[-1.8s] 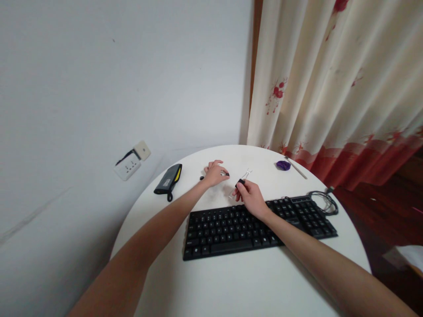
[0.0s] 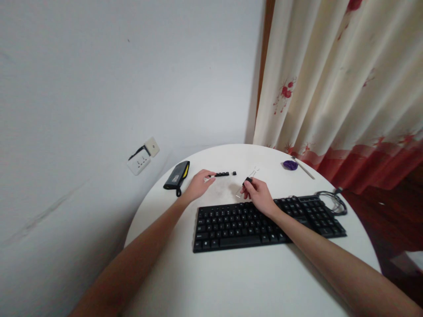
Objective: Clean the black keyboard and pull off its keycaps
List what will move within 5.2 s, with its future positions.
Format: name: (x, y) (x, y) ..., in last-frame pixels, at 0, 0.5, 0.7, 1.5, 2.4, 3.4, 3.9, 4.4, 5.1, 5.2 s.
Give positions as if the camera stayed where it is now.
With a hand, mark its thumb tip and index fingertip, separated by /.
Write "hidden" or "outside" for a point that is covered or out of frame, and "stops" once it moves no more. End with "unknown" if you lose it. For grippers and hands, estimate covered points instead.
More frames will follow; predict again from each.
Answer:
wire keycap puller with black handle: (249, 180) (257, 173) (256, 174) (237, 191) (244, 183) (246, 181) stops
black keyboard: (266, 223) (267, 222) (266, 222) (257, 222) stops
black keycap: hidden hidden hidden hidden (236, 195) (239, 195) (234, 186) (239, 174) stops
left hand: (215, 179)/(217, 177) (250, 241)/(249, 201) (244, 249)/(246, 200) (237, 206)/(237, 204) (238, 200)/(241, 194) (238, 198)/(241, 193) (235, 188)/(237, 185) (242, 176)/(243, 176) (240, 175)/(239, 173) (240, 175)/(239, 172)
right hand: (245, 180)/(243, 190) (253, 172)/(251, 182) (253, 173)/(251, 183) (235, 195)/(238, 203) (240, 185)/(240, 194) (242, 183)/(242, 191) (245, 181)/(242, 190) (247, 180)/(243, 187) (245, 181)/(243, 191) (245, 181)/(243, 191)

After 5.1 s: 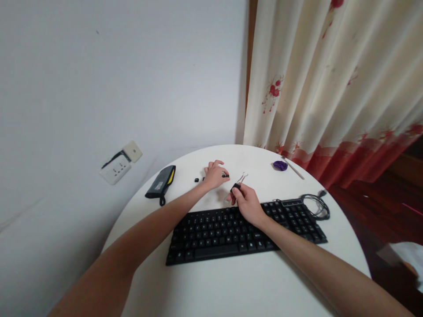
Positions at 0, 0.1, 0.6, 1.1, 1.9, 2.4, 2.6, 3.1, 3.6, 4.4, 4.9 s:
wire keycap puller with black handle: (237, 186) (236, 187) (236, 186) (237, 186) (226, 200) (230, 193) (234, 189) (235, 188) stops
black keycap: hidden hidden hidden hidden hidden (227, 207) (229, 206) (227, 204) (227, 203) (233, 177) (231, 175)
left hand: (229, 179)/(228, 176) (229, 179)/(228, 176) (229, 179)/(228, 175) (214, 183)/(217, 182) (226, 214)/(228, 212) (230, 212)/(230, 211) (230, 209)/(231, 210) (228, 206)/(233, 202) (229, 205)/(231, 199) (232, 181)/(233, 179) (232, 178)/(232, 176)
right hand: (233, 188)/(231, 198) (233, 188)/(231, 198) (232, 188)/(230, 198) (234, 188)/(231, 197) (226, 205)/(229, 210) (228, 197)/(229, 204) (230, 192)/(232, 201) (231, 191)/(232, 198) (234, 188)/(234, 198) stops

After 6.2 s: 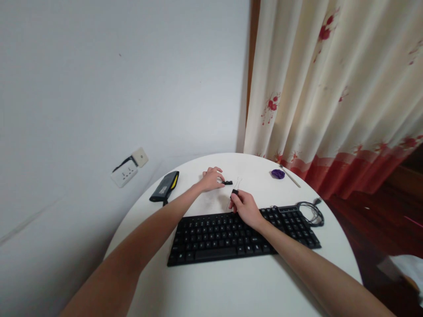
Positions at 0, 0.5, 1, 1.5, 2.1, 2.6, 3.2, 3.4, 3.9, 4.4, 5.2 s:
wire keycap puller with black handle: (235, 192) (238, 190) (246, 179) (242, 192) (232, 201) (229, 202) (235, 196) (235, 197) (238, 197) (256, 185) (254, 184)
black keycap: hidden hidden hidden hidden hidden hidden (226, 211) (228, 213) (232, 214) (233, 186) (238, 181)
left hand: (225, 187)/(224, 183) (225, 182)/(224, 177) (239, 231)/(236, 206) (234, 249)/(232, 210) (230, 222)/(232, 216) (230, 216)/(231, 216) (229, 214)/(231, 205) (230, 215)/(235, 210) (233, 217)/(237, 211) (234, 191)/(234, 188) (240, 185)/(238, 182)
right hand: (232, 194)/(231, 203) (234, 191)/(233, 201) (243, 182)/(244, 187) (239, 194)/(240, 200) (230, 205)/(231, 210) (228, 205)/(230, 211) (232, 200)/(231, 204) (233, 200)/(232, 204) (234, 200)/(235, 205) (252, 185)/(251, 190) (250, 185)/(249, 191)

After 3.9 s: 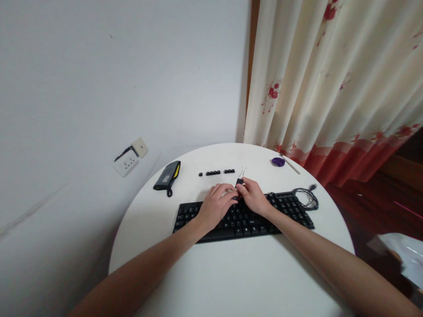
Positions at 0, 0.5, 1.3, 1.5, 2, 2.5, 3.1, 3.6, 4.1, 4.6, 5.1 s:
wire keycap puller with black handle: (240, 181) (257, 170) (255, 170) (255, 170) (254, 170) (255, 171) (254, 172) (243, 181) (241, 186) (241, 183) (246, 177)
black keycap: (235, 197) (234, 172) (238, 169) stops
left hand: (236, 201)/(239, 195) (235, 177)/(235, 175) (240, 172)/(238, 170) (239, 172)/(237, 169) (237, 172)/(236, 169) (235, 168)/(234, 164) (233, 193)/(235, 198) (234, 197)/(239, 197) (239, 201)/(239, 198) (241, 199)/(241, 198) (241, 195)/(243, 186)
right hand: (236, 185)/(238, 190) (253, 170)/(252, 175) (251, 170)/(250, 176) (251, 171)/(250, 177) (250, 171)/(250, 177) (251, 172)/(250, 178) (250, 173)/(250, 179) (241, 185)/(242, 191) (239, 189)/(242, 195) (239, 188)/(241, 194) (243, 179)/(242, 186)

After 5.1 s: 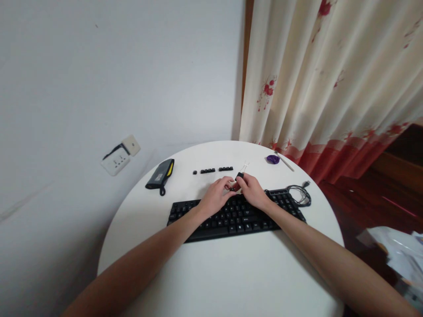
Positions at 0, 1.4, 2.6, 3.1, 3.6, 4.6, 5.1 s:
wire keycap puller with black handle: (240, 175) (268, 156) (258, 159) (249, 170) (240, 178) (241, 179) (244, 174)
black keycap: (231, 188) (234, 178) (237, 167) stops
left hand: (235, 193)/(237, 184) (236, 182)/(236, 178) (231, 167)/(230, 165) (235, 189)/(241, 191) (234, 189)/(239, 192) (242, 197)/(241, 197) (240, 190)/(240, 188)
right hand: (237, 178)/(236, 184) (266, 154)/(263, 162) (255, 162)/(254, 168) (247, 173)/(247, 176) (239, 182)/(240, 186) (238, 180)/(241, 190) (240, 175)/(240, 184)

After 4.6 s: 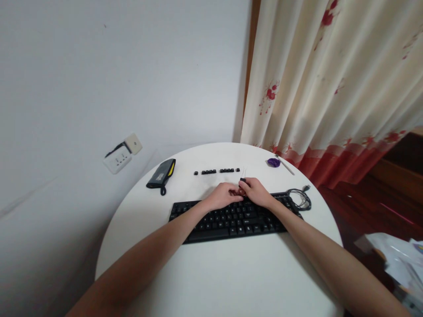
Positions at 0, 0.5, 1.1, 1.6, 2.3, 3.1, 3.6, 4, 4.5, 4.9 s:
wire keycap puller with black handle: (243, 180) (246, 176) (246, 175) (248, 173) (249, 176) (258, 168) (261, 165) stops
black keycap: hidden (239, 189) (239, 189) (241, 189) (240, 187) (239, 180) (242, 168) stops
left hand: (243, 199)/(242, 199) (241, 192)/(241, 190) (239, 192)/(243, 189) (241, 193)/(244, 189) (243, 191)/(243, 188) (240, 184)/(241, 183) (244, 172)/(243, 170) (243, 171)/(241, 169) (243, 172)/(241, 169) (235, 166)/(235, 165)
right hand: (239, 182)/(242, 192) (242, 177)/(241, 185) (242, 176)/(242, 184) (244, 175)/(243, 184) (244, 177)/(244, 188) (255, 168)/(253, 177) stops

